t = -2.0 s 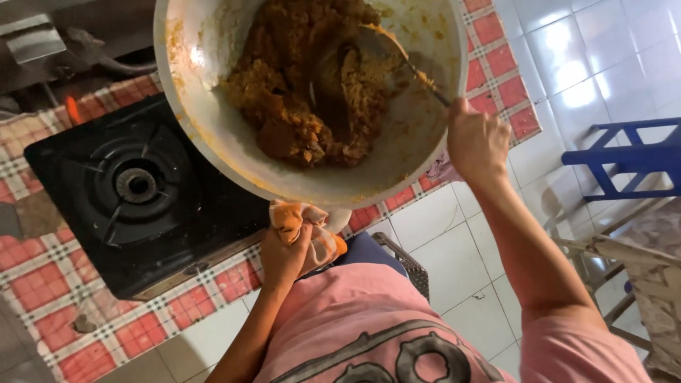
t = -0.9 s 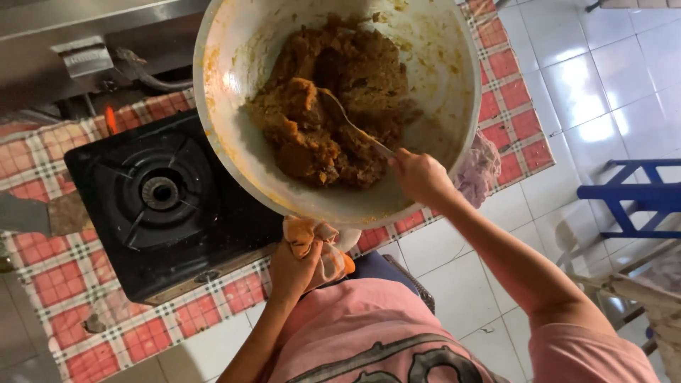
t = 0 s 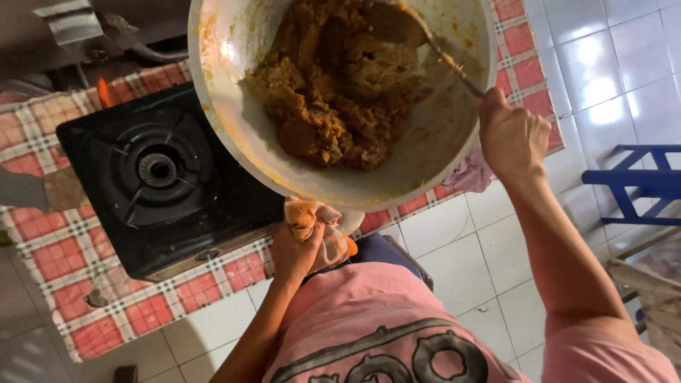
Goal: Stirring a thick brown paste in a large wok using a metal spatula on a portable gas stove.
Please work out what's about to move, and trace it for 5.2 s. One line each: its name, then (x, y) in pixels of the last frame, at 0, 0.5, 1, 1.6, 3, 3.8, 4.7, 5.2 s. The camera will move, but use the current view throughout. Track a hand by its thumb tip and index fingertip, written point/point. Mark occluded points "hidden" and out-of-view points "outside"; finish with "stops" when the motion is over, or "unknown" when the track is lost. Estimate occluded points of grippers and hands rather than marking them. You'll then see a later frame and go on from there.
long metal spatula: (438, 51) (481, 24) (407, 16) (473, 29) (454, 92) (387, 81) (451, 139) (398, 145)
right hand: (482, 99)/(494, 109) (540, 23)/(570, 56) (428, 15)/(460, 27) (530, 43)/(562, 66) (498, 93)/(496, 109) (446, 138)/(440, 119) (485, 131)/(526, 142) (411, 146)/(430, 146)

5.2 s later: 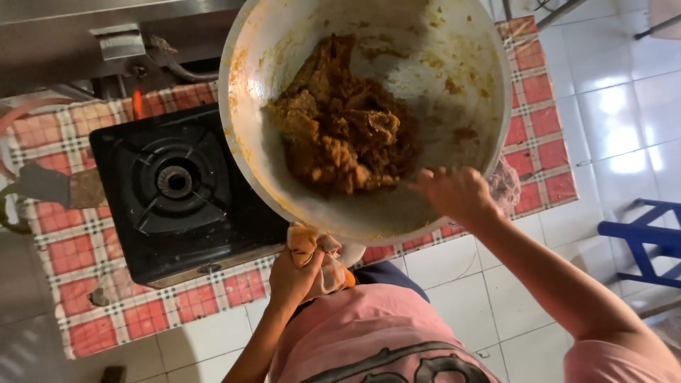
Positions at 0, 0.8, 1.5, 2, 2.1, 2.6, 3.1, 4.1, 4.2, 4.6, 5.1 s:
long metal spatula: (404, 184) (401, 181) (361, 139) (412, 152) (431, 170) (465, 159) (367, 173) (440, 121) (436, 132) (400, 152) (430, 173)
right hand: (417, 186)/(436, 189) (470, 207)/(462, 174) (372, 145)/(393, 159) (461, 177)/(479, 193) (529, 191)/(483, 172) (493, 167)/(540, 168) (390, 190)/(414, 190) (481, 187)/(477, 174) (475, 197)/(474, 187) (414, 178)/(419, 174) (485, 237)/(478, 227)

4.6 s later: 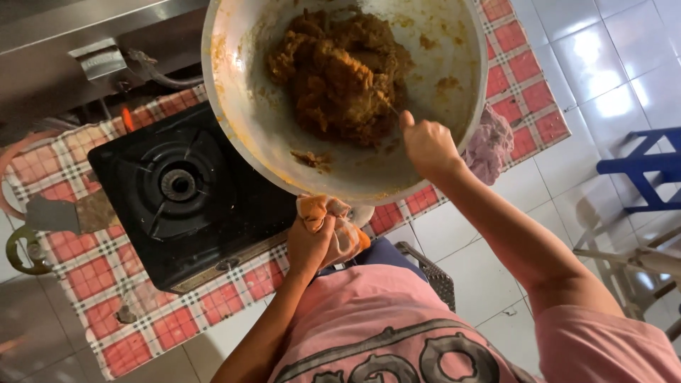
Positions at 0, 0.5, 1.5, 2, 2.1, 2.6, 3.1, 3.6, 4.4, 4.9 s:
long metal spatula: (392, 109) (424, 115) (402, 122) (402, 122) (402, 122) (402, 122) (397, 127) (408, 105) (396, 42) (427, 57)
left hand: (334, 218)/(322, 217) (330, 219)/(322, 222) (332, 222)/(322, 227) (327, 217)/(316, 225) (328, 217)/(316, 223) (332, 219)/(321, 226) (335, 218)/(324, 220) (332, 214)/(322, 219) (330, 220)/(329, 232) (336, 218)/(326, 232)
right hand: (410, 131)/(414, 128) (489, 165)/(480, 159) (437, 275)/(368, 174) unknown

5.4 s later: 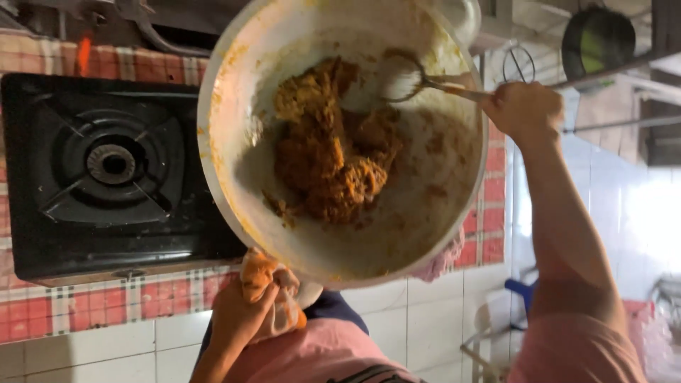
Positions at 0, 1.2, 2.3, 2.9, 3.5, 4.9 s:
long metal spatula: (438, 85) (405, 219) (458, 187) (418, 176) (411, 217) (408, 187)
left hand: (273, 284)/(259, 288) (280, 281)/(268, 277) (274, 281)/(267, 285) (279, 282)/(266, 280) (276, 281)/(268, 278) (278, 280)/(262, 277)
right hand: (468, 92)/(500, 113) (436, 272)/(440, 273) (489, 231)/(496, 246) (437, 189)/(430, 210) (440, 271)/(441, 276) (449, 241)/(452, 246)

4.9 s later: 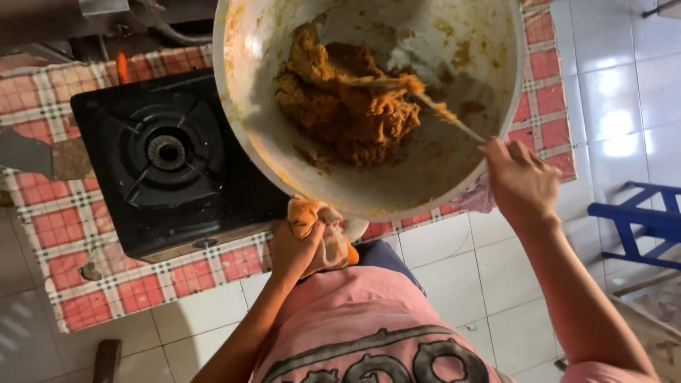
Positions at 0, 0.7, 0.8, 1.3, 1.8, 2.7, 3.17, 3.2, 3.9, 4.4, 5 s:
long metal spatula: (428, 101) (428, 147) (417, 131) (420, 59) (490, 86) (454, 93) (435, 90) (440, 79) (461, 103) (406, 169) (427, 140)
right hand: (485, 147)/(490, 153) (464, 199)/(465, 196) (455, 171)/(459, 170) (475, 101)/(462, 71) (552, 81)/(559, 106) (497, 147)/(498, 154) (475, 147)/(467, 129) (482, 148)/(474, 131) (527, 128)/(528, 135) (418, 176)/(434, 183) (455, 180)/(470, 187)

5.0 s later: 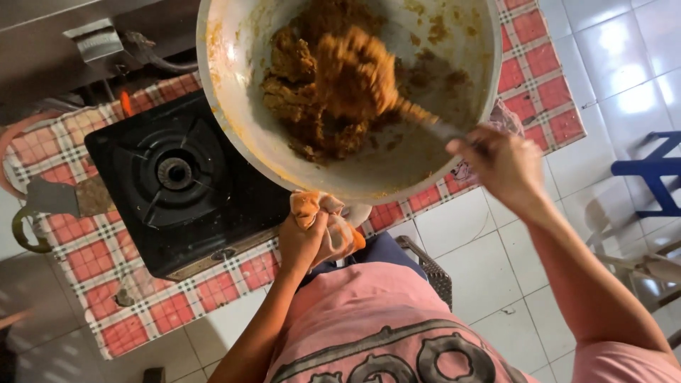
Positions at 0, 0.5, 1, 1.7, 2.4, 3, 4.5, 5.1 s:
long metal spatula: (413, 112) (385, 87) (436, 80) (421, 83) (440, 60) (399, 96) (399, 100) (361, 168)
right hand: (446, 144)/(463, 151) (419, 135)/(415, 110) (491, 140)/(483, 130) (465, 112)/(467, 123) (495, 103)/(492, 79) (457, 140)/(442, 119) (432, 124)/(429, 158) (406, 175)/(401, 157)

